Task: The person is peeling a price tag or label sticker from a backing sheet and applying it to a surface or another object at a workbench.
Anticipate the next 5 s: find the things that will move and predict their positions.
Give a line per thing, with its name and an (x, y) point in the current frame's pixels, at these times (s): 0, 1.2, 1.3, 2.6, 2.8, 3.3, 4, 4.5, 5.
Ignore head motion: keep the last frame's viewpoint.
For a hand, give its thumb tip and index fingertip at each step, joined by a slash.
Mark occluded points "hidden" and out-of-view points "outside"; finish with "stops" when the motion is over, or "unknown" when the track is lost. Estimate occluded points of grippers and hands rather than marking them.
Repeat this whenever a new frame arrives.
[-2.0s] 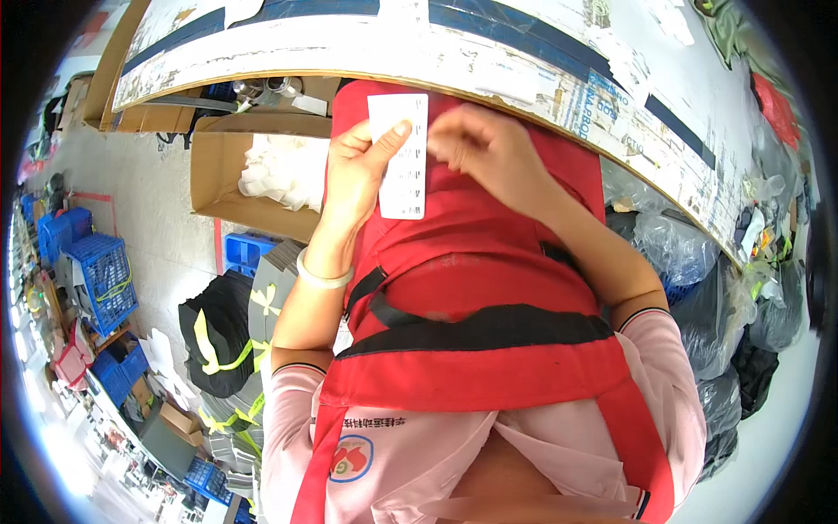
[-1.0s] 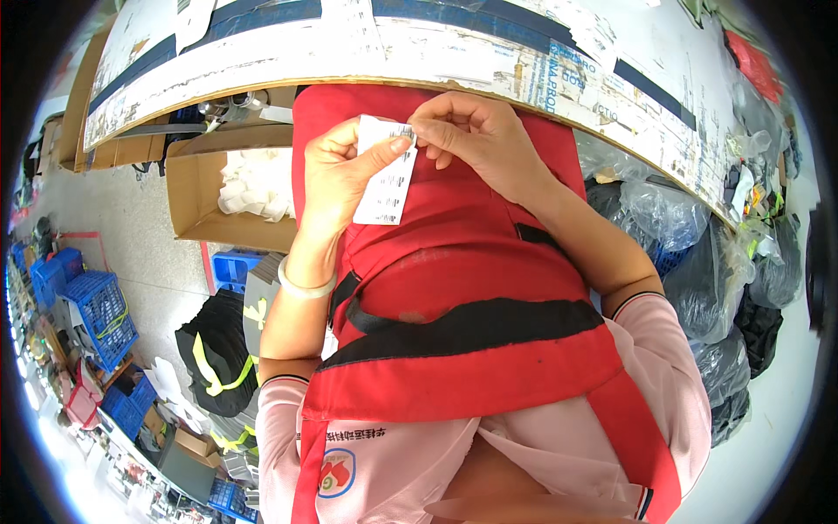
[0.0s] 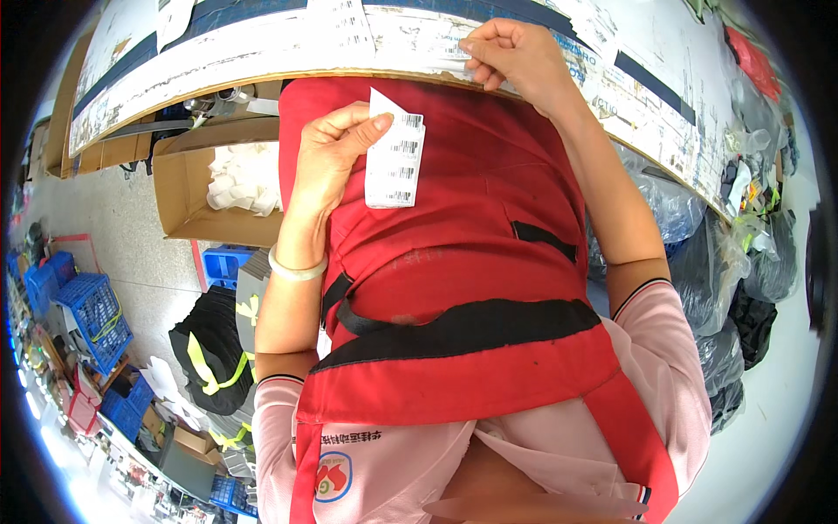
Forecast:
short white label backing sheet: (394, 152) (397, 156) (397, 157) (394, 157) (396, 154) (374, 164) (382, 159) stops
small white barcode label: (402, 121) (405, 125) (406, 126) (402, 121) (405, 116) (404, 99) (445, 49) stops
small white barcode label: (395, 145) (398, 150) (398, 150) (396, 145) (399, 141) (375, 147) (383, 145) stops
left hand: (383, 123)/(391, 114) (388, 126)/(396, 119) (388, 126)/(396, 119) (380, 122)/(389, 112) (388, 119)/(395, 110) (351, 103)/(367, 114) (364, 98)/(379, 108) stops
right hand: (467, 41)/(467, 49) (460, 43)/(462, 50) (460, 44)/(462, 51) (489, 78)/(478, 73) (426, 117)/(423, 117) (433, 110)/(433, 101) (468, 43)/(472, 54) stops

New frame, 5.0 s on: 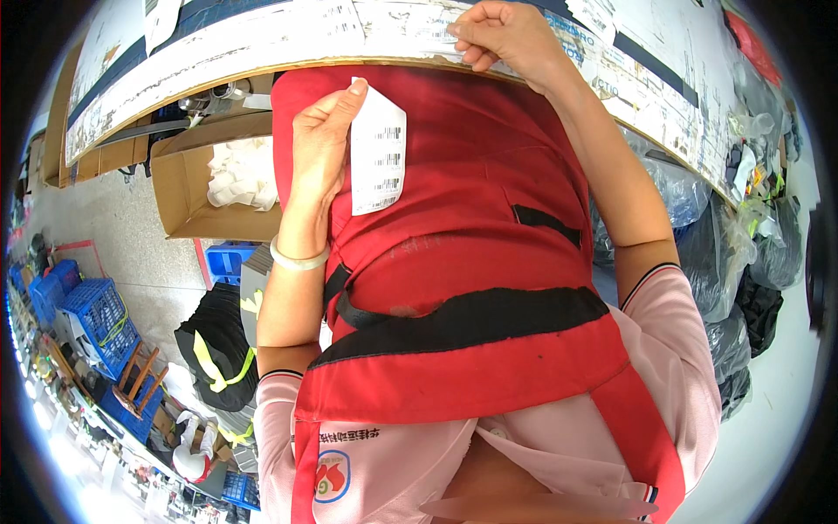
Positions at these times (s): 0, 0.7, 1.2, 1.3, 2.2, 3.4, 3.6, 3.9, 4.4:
small white barcode label: (433, 31) (511, 8) (581, 10) hidden hidden hidden hidden hidden hidden
small white barcode label: (380, 134) (370, 138) (377, 134) (379, 134) (396, 119) (441, 45) (437, 35) stops
left hand: (360, 87)/(375, 99) (346, 94)/(365, 106) (342, 92)/(365, 95) (344, 89)/(367, 92) (396, 125)/(397, 79) (379, 109)/(395, 110) (376, 104)/(392, 102) stops
right hand: (457, 27)/(462, 36) (544, 13)/(539, 17) (569, 21)/(578, 25) (485, 56)/(487, 57) (407, 136)/(412, 138) (462, 35)/(459, 39) (457, 24)/(461, 32) (450, 23)/(456, 30) (448, 24)/(456, 33)

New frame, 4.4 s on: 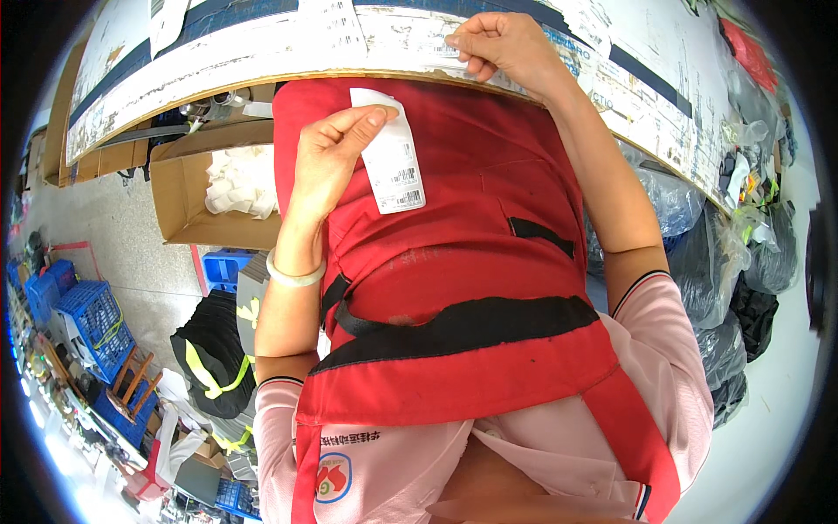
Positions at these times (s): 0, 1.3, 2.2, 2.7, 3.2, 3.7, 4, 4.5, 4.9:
small white barcode label: (433, 47) (596, 38) hidden hidden hidden hidden hidden hidden hidden
small white barcode label: (389, 149) (378, 158) (388, 135) (447, 50) (439, 48) (436, 48) (434, 48) (454, 47) (585, 34)
small white barcode label: (394, 176) (389, 181) (408, 154) (395, 173) (395, 172) (397, 173) stops
small white barcode label: (401, 199) (401, 203) (415, 178) (404, 191) (404, 190) (404, 190) (404, 191) (405, 190) (404, 198)
left hand: (381, 117)/(394, 111) (356, 123)/(366, 105) (398, 145)/(404, 135) (358, 109)/(388, 121) (367, 111)/(389, 120) (371, 115)/(392, 121) (371, 115)/(392, 121) (365, 116)/(387, 121) (386, 145)/(389, 120)
right hand: (449, 38)/(457, 47) (584, 34)/(598, 36) (420, 124)/(418, 120) (465, 42)/(465, 49) (456, 40)/(458, 47) (452, 40)/(456, 47) (449, 43)/(453, 50) (474, 40)/(470, 45) (587, 39)/(597, 42)

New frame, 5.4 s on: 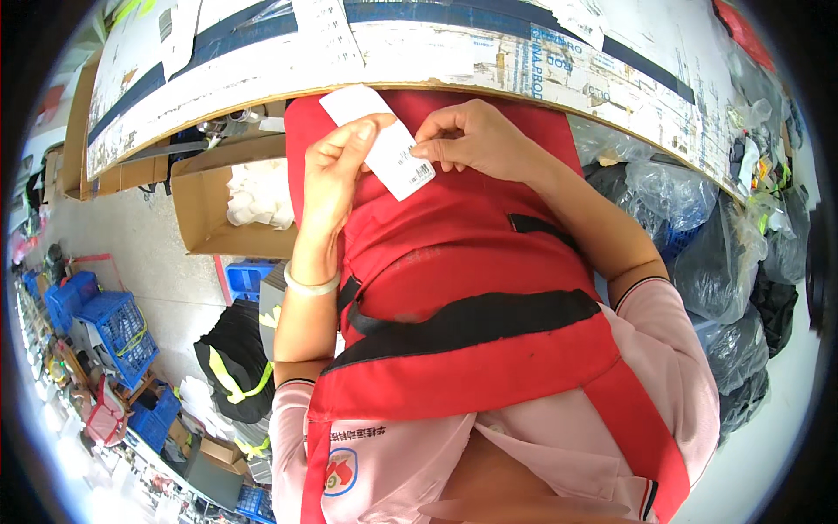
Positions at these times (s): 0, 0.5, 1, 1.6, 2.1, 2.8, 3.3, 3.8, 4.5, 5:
short white label backing sheet: (382, 144) (378, 151) (389, 156) (384, 166) (386, 166) stops
small white barcode label: (398, 161) (386, 154) (395, 162) (425, 57) (420, 58) (418, 58) (418, 58) (416, 58) (404, 145) (411, 134)
small white barcode label: (412, 181) (401, 175) (412, 183) (405, 197) (406, 197) (406, 197) (406, 197) (406, 196) (404, 198) (410, 203)
left hand: (380, 137)/(389, 122) (391, 163)/(395, 163) (406, 172)/(406, 165) (366, 140)/(389, 152) (371, 141)/(392, 151) (373, 142)/(393, 152) (373, 141)/(393, 151) (373, 142)/(391, 149) (383, 154)/(392, 150) (392, 157)/(395, 147)
right hand: (419, 156)/(419, 159) (424, 127)/(415, 126) (424, 150)/(420, 149) (443, 52)/(446, 57) (435, 53)/(440, 59) (432, 52)/(439, 58) (433, 52)/(441, 58) (439, 51)/(443, 60) (416, 127)/(418, 131) (422, 137)/(417, 136)

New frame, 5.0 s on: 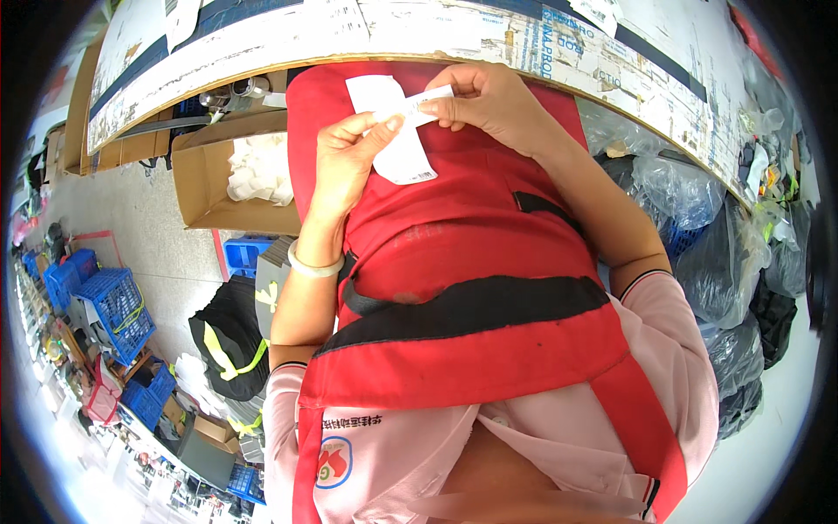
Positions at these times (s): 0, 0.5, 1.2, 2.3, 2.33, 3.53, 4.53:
short white label backing sheet: (394, 134) (394, 141) (376, 109) (373, 119) (374, 120) (376, 121) (308, 142)
small white barcode label: (418, 103) (575, 4) hidden hidden hidden hidden hidden
small white barcode label: (412, 174) (414, 176) (405, 125) (437, 30) (438, 30) (432, 29) (580, 12)
left hand: (395, 126)/(400, 116) (384, 134)/(398, 120) (401, 133)/(408, 120) (368, 108)/(391, 119) (368, 108)/(391, 119) (373, 114)/(392, 122) (291, 142)/(295, 121)
right hand: (429, 106)/(424, 106) (588, 13)/(586, 12) (427, 132)/(427, 136) (459, 22)/(465, 32) (460, 22)/(465, 32) (453, 22)/(459, 32) (592, 15)/(608, 26)

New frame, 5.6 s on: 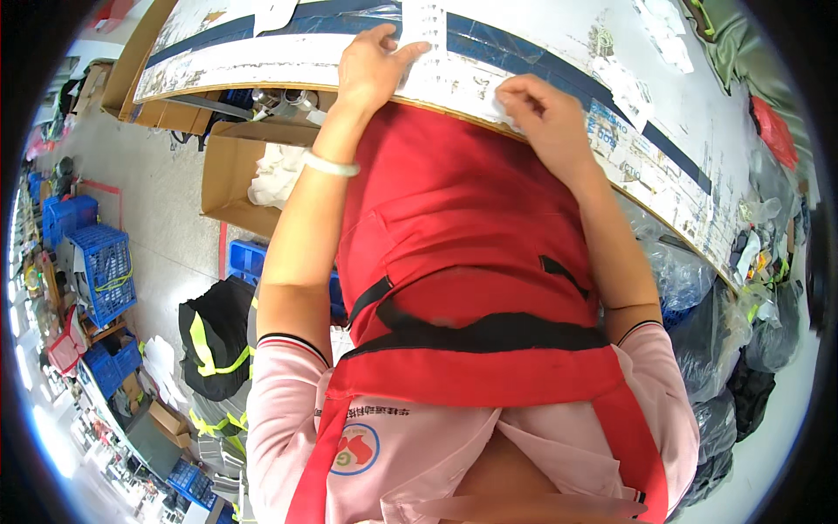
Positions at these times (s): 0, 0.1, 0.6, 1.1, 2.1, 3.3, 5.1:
short white label backing sheet: (422, 63) (422, 61) (420, 67) (401, 72) (430, 190) (443, 180) (443, 181)
small white barcode label: hidden hidden hidden hidden (441, 154) (515, 108) (509, 103)
long white barcode label strip: (424, 21) (424, 21) (427, 27) (423, 31) (423, 62) stops
left hand: (419, 45)/(394, 38) (428, 47)/(401, 35) (409, 57)/(394, 46) (365, 91)/(381, 105) (447, 159)/(452, 149) (450, 149)/(455, 146) (450, 145)/(456, 143)
right hand: (508, 101)/(506, 96) (496, 87)/(496, 82) (450, 75)/(445, 67) (415, 104)/(416, 98) (472, 156)/(461, 159) (533, 103)/(528, 108) (528, 101)/(529, 111)

